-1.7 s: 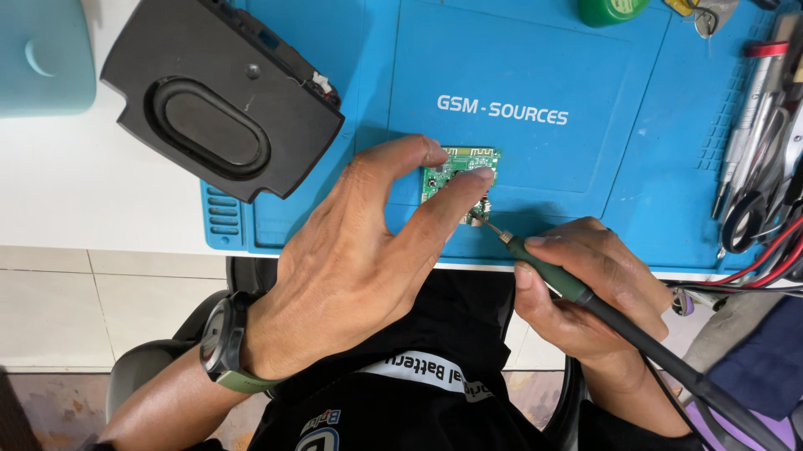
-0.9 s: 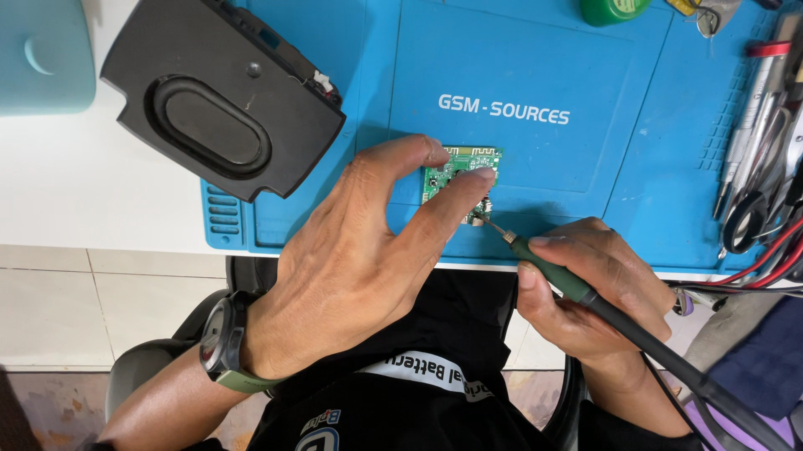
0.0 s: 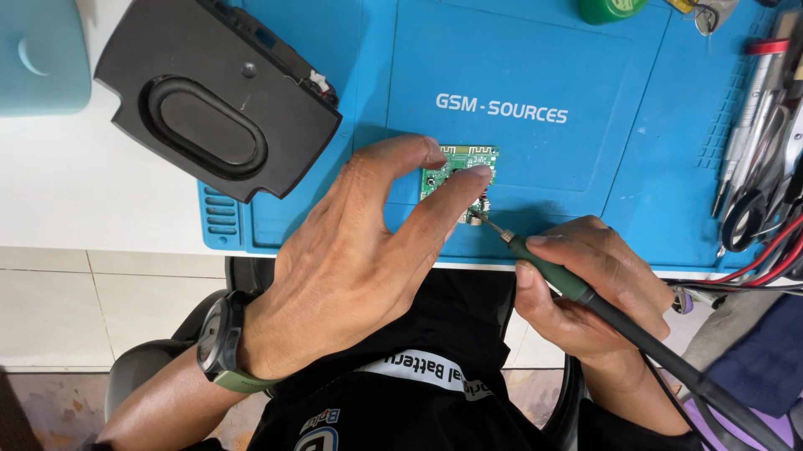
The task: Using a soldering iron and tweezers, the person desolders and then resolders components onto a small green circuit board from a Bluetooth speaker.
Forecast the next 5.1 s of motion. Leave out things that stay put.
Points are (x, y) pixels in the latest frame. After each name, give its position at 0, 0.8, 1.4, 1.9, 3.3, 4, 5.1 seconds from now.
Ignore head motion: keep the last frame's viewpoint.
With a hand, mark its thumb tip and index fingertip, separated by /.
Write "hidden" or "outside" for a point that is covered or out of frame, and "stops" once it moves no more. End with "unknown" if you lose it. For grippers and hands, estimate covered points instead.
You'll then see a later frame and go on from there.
small green circuit board: (458, 183) (462, 189) (462, 189) (469, 195) (468, 195) (466, 193) (464, 184)
left hand: (438, 205)/(477, 179) (455, 221)/(492, 201) (460, 223)/(494, 203) (444, 213)/(498, 217) (462, 230)/(496, 216) (461, 230)/(492, 213) (442, 212)/(484, 194)

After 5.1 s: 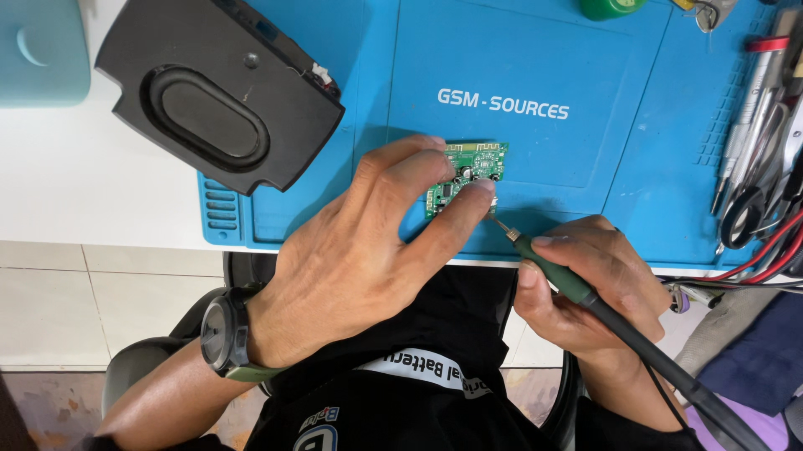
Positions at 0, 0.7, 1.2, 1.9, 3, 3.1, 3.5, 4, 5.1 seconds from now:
small green circuit board: (465, 178) (465, 178) (469, 180) (476, 195) (481, 197) (481, 197) (481, 197) (464, 208) outside
green-handled soldering iron: (570, 283) (571, 285) (662, 278) (671, 265) hidden hidden hidden hidden hidden
black speaker module: (220, 90) (220, 90) (220, 90) (220, 90) (220, 90) (220, 90) (220, 90) (220, 90) (425, 211)
left hand: (444, 207)/(486, 188) (444, 205)/(485, 187) (445, 205)/(482, 190) (460, 231)/(483, 167) (449, 258)/(491, 175) (446, 258)/(487, 173) (448, 259)/(482, 169) (446, 302)/(487, 290) (434, 298)/(468, 133)
right hand: (528, 267)/(551, 250) (531, 270)/(553, 253) (636, 272)/(648, 250) (653, 269)/(671, 249) unknown

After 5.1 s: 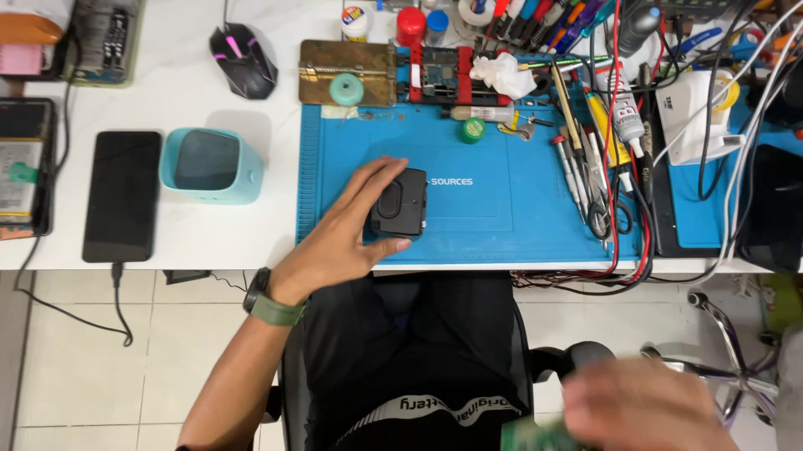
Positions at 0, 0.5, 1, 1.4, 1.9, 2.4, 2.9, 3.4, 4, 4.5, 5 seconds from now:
small green circuit board: (540, 437) (506, 208) (463, 198) (488, 193) (436, 220) (435, 210) (420, 217) (432, 210) (441, 208) stops
black speaker module: (399, 203) (422, 207) (423, 227) (422, 216) (425, 208) (424, 211) (434, 209) (437, 209) (441, 216) stops
left hand: (411, 246)/(407, 169) (442, 256)/(418, 167) (465, 297)/(396, 202) (453, 250)/(390, 187) (436, 278)/(410, 198) (436, 258)/(423, 216) (438, 245)/(428, 213) (450, 237)/(442, 211) (457, 241)/(450, 215) stops
right hand: outside/(570, 418) (502, 246)/(543, 191) (449, 237)/(489, 182) (465, 228)/(519, 187) (440, 252)/(484, 204) (458, 227)/(462, 232) (456, 183)/(458, 185) (449, 246)/(438, 175) (447, 254)/(449, 188) stops

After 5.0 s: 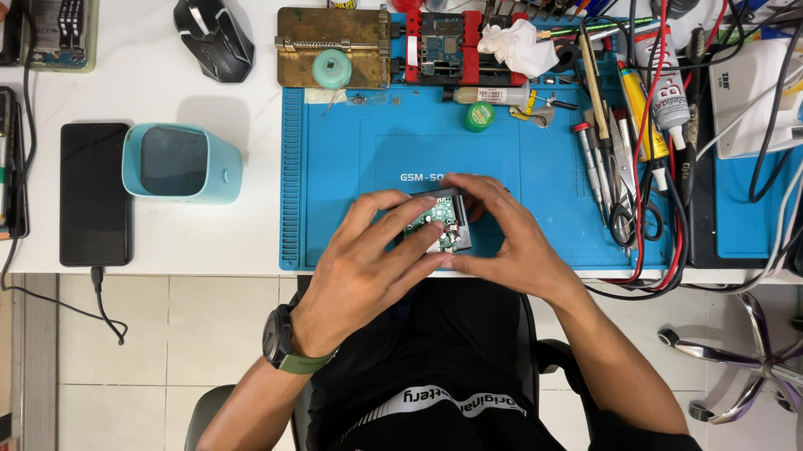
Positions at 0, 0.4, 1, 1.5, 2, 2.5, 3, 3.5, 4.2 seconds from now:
small green circuit board: (433, 224) (431, 224) (435, 225) (414, 235) (393, 254) (402, 253) (405, 258) (380, 283) (389, 267)
dark toothbrush-style cleaning brush: (693, 113) (693, 113) (693, 113) (693, 113) (706, 102) (717, 93) (498, 299) (534, 253) hidden
left hand: (451, 266)/(439, 233) (450, 260)/(437, 233) (450, 263)/(442, 220) (447, 259)/(431, 217) (428, 274)/(404, 225) (417, 269)/(410, 219) (421, 286)/(408, 252) (392, 313)/(381, 275) (404, 289)/(395, 255)
right hand: (443, 265)/(448, 186) (467, 238)/(462, 222) (464, 237)/(460, 228) (470, 229)/(471, 220) (778, 130)/(775, 109) (730, 151)/(740, 112) (520, 297)/(505, 286) (555, 249)/(550, 257) (595, 99)/(622, 83)

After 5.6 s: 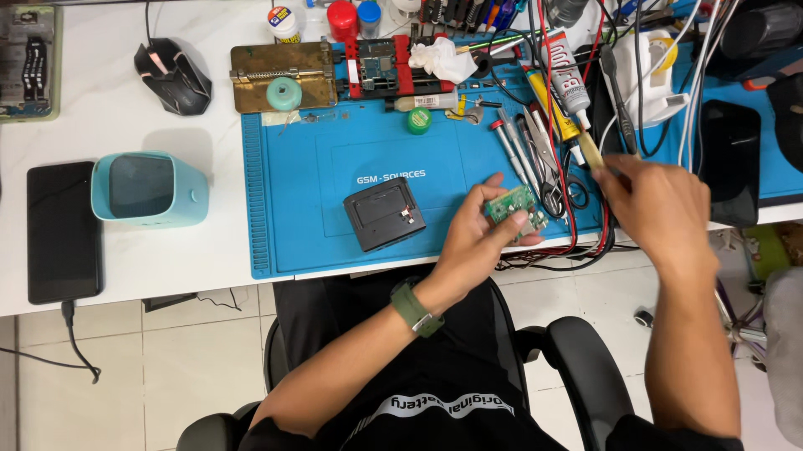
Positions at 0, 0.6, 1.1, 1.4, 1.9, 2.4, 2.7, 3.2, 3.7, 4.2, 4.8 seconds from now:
small green circuit board: (514, 209) (522, 195) (527, 191) (532, 187) (450, 223) (444, 248) (428, 263) (430, 273) (441, 277) stops
wooden-handled brush: (595, 160) (574, 177) stops
slim silver metal precision tool: hidden hidden hidden (637, 132) (674, 242) (624, 322) (571, 354) (568, 363) (569, 361) (562, 364) (567, 358)
left hand: (525, 222)/(514, 214) (532, 205)/(523, 195) (538, 202)/(529, 191) (543, 195)/(538, 184) (466, 248)/(446, 216) (457, 279)/(425, 226) (453, 293)/(405, 238) (453, 302)/(406, 254) (462, 303)/(416, 263) (461, 300)/(422, 265) (461, 298)/(423, 261)
right hand: (602, 180)/(608, 170) (594, 169)/(605, 171) (576, 160)/(570, 170) (669, 125)/(651, 107) (685, 275)/(670, 240) (569, 295)/(591, 277) (521, 334)/(521, 308) (508, 335)/(520, 318) (505, 331)/(514, 313) (497, 328)/(505, 312) (502, 319)/(511, 305)

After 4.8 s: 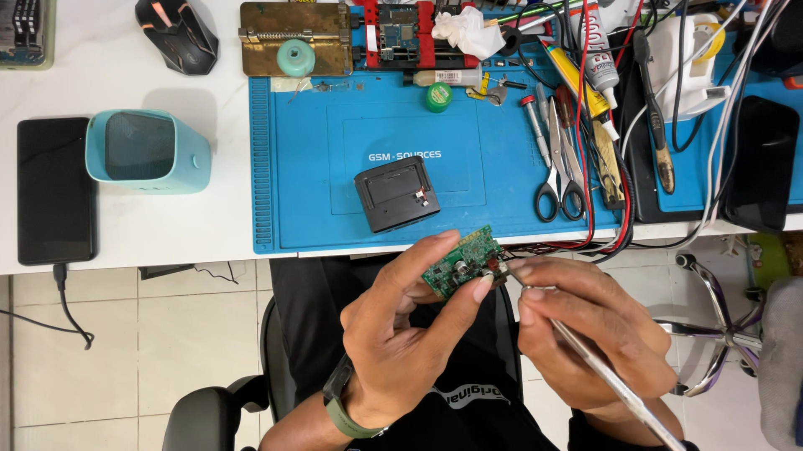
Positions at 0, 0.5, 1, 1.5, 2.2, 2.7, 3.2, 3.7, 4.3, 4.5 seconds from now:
small green circuit board: (463, 263) (461, 260) (461, 259) (459, 257) (460, 261) (461, 265) (466, 268) (451, 264) (462, 281) (464, 284)
slim silver metal precision tool: (595, 361) (592, 362) (597, 363) (591, 366) (588, 367) (585, 370) (596, 368) (626, 381) (588, 397) (588, 396)
left hand: (482, 289)/(445, 247) (479, 286)/(448, 242) (481, 286)/(447, 237) (479, 287)/(446, 235) (479, 287)/(448, 240) (479, 287)/(448, 251) (483, 290)/(451, 256) (448, 280)/(416, 202) (464, 299)/(442, 240) (468, 303)/(442, 245)
right hand: (524, 314)/(537, 301) (518, 313)/(531, 303) (525, 312)/(537, 299) (520, 313)/(534, 306) (512, 314)/(526, 305) (513, 319)/(528, 307) (526, 312)/(539, 304) (543, 338)/(550, 318) (519, 361)/(528, 336) (519, 359)/(530, 337)

